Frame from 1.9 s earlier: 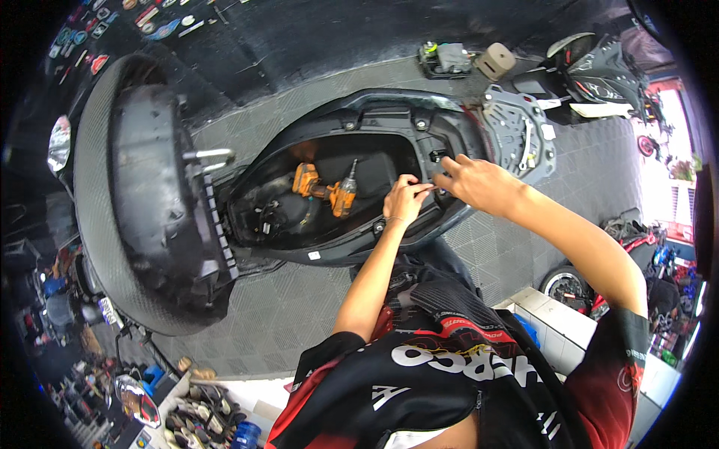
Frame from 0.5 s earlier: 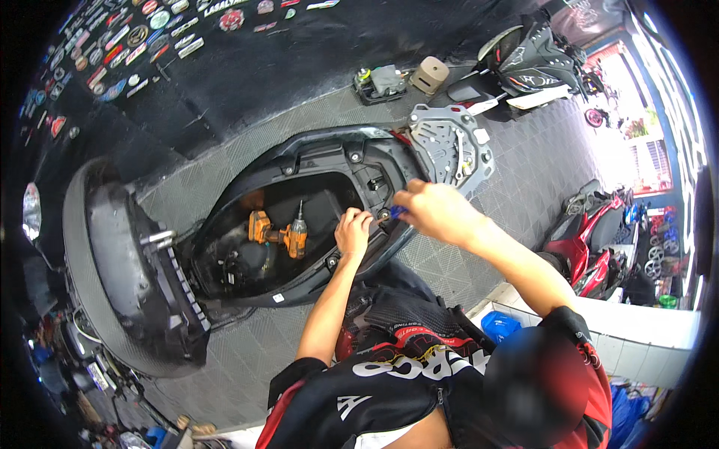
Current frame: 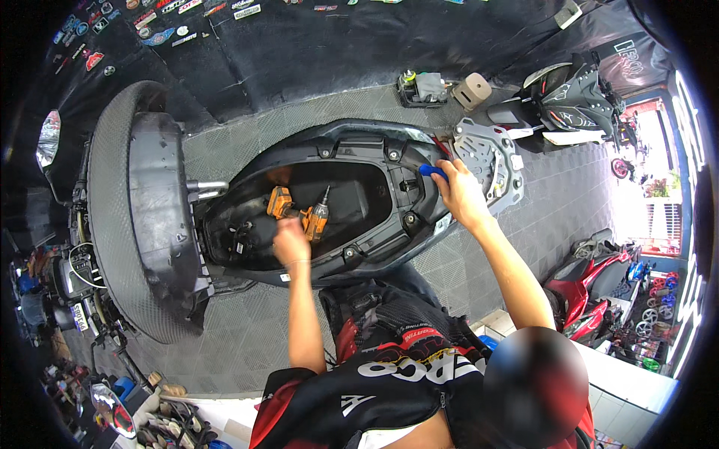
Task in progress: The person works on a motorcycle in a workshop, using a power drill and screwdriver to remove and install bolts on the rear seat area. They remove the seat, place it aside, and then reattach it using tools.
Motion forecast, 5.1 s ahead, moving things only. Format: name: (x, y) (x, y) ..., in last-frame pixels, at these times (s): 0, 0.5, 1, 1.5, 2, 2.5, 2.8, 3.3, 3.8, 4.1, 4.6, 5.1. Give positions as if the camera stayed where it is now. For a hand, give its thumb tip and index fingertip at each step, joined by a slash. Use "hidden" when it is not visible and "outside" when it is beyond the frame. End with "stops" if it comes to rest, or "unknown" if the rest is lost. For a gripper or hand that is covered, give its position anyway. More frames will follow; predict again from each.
blue-handled screwdriver: (428, 171) (428, 176) (422, 180) (415, 167) (405, 143) (394, 150) (387, 127) (405, 109) (426, 184) (428, 181) (424, 180) (395, 141)
left hand: (297, 219)/(293, 225) (365, 179)/(366, 182) (400, 165)/(393, 167) (395, 164)/(392, 166) (381, 165)/(377, 154) (380, 166)/(380, 157) (382, 163)/(379, 157) (388, 164)/(384, 165) (408, 176)/(404, 165) (405, 176)/(401, 163) (404, 176)/(400, 163) (380, 167)/(377, 160)
right hand: (436, 175)/(440, 165) (439, 182)/(443, 173) (430, 190)/(434, 178) (426, 174)/(419, 163) (408, 149)/(401, 131) (414, 150)/(403, 145) (391, 152)/(404, 152) (389, 106)/(410, 94) (436, 197)/(430, 177) (440, 192)/(429, 172) (439, 193)/(426, 173) (401, 143)/(410, 142)

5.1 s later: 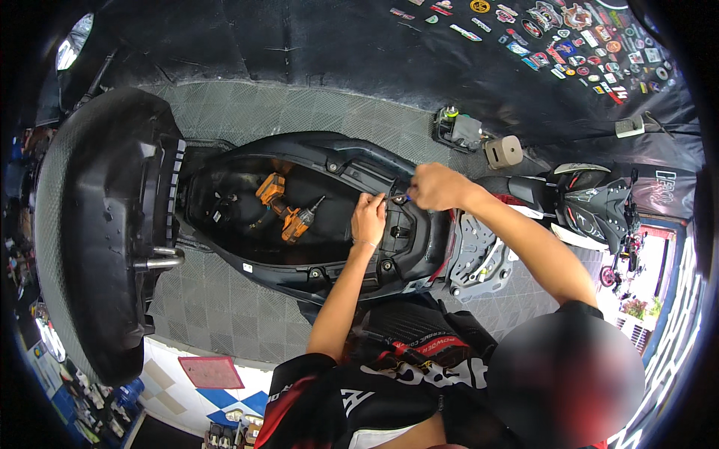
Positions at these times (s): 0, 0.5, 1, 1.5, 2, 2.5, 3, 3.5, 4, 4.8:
blue-handled screwdriver: (409, 192) (407, 186) (399, 195) (410, 182) (410, 194) (407, 198) (410, 194) (407, 191) (418, 203) (454, 284)
left hand: (384, 204)/(384, 195) (384, 203)/(384, 196) (386, 203)/(384, 195) (386, 201)/(384, 194) (387, 202)/(385, 195) (387, 201)/(386, 194) (386, 200)/(384, 193) (385, 202)/(384, 194) (382, 203)/(380, 195) (360, 196)/(351, 205)
right hand: (413, 198)/(423, 199) (400, 190)/(404, 180) (407, 201)/(414, 188) (418, 188)/(414, 182) (417, 198)/(423, 197) (418, 200)/(416, 196) (413, 201)/(407, 186) (420, 199)/(415, 181) (426, 205)/(418, 195) (469, 285)/(463, 280)

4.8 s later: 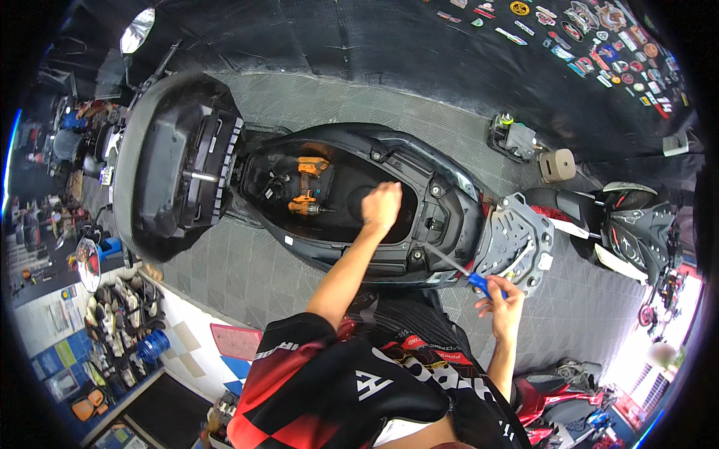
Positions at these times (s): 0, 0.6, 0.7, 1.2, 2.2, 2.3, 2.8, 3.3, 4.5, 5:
blue-handled screwdriver: (476, 281) (422, 229) (425, 216) (421, 207) (434, 254) (442, 272) (457, 271) (463, 264) (458, 246) (461, 244)
left hand: (399, 186)/(391, 194) (417, 192)/(417, 195) (420, 183)/(416, 187) (415, 174)/(414, 184) (395, 165)/(394, 161) (393, 163)/(391, 158) (386, 163)/(374, 152) (382, 164)/(375, 153) (377, 161)/(361, 151) (381, 162)/(362, 151)
right hand: (491, 284)/(487, 279) (424, 240)/(431, 221) (427, 228)/(433, 209) (424, 219)/(427, 199) (437, 263)/(438, 253) (443, 278)/(444, 267) (459, 282)/(457, 269) (467, 275)/(465, 261) (465, 254)/(456, 243) (470, 250)/(460, 240)

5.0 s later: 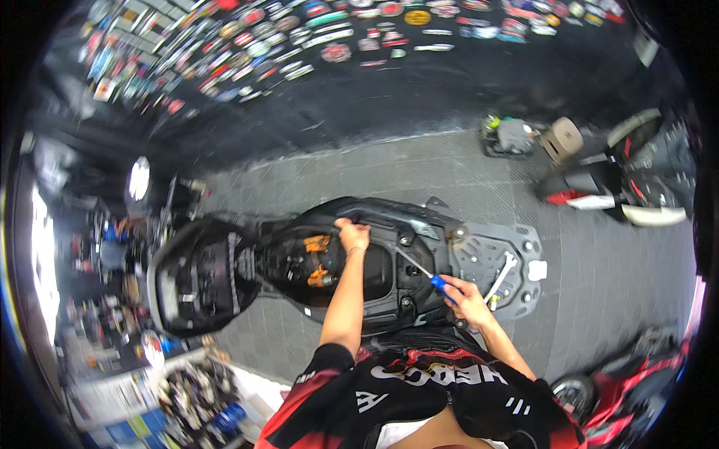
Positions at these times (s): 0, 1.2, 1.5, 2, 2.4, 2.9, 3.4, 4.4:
blue-handled screwdriver: (438, 283) (412, 330) (401, 337) (371, 332) (428, 358) (420, 367) (426, 363) (428, 364)
left hand: (368, 225)/(349, 221) (370, 311)/(366, 304) (373, 308)/(370, 301) (374, 309)/(372, 301) (372, 307)/(381, 300) (373, 304)/(378, 303) (376, 305)/(381, 304) (374, 310)/(380, 304)
right hand: (446, 287)/(440, 278) (417, 338)/(417, 323) (405, 345)/(405, 330) (375, 344)/(383, 336) (430, 368)/(433, 356) (420, 378)/(426, 365) (427, 373)/(432, 360) (431, 374)/(433, 362)

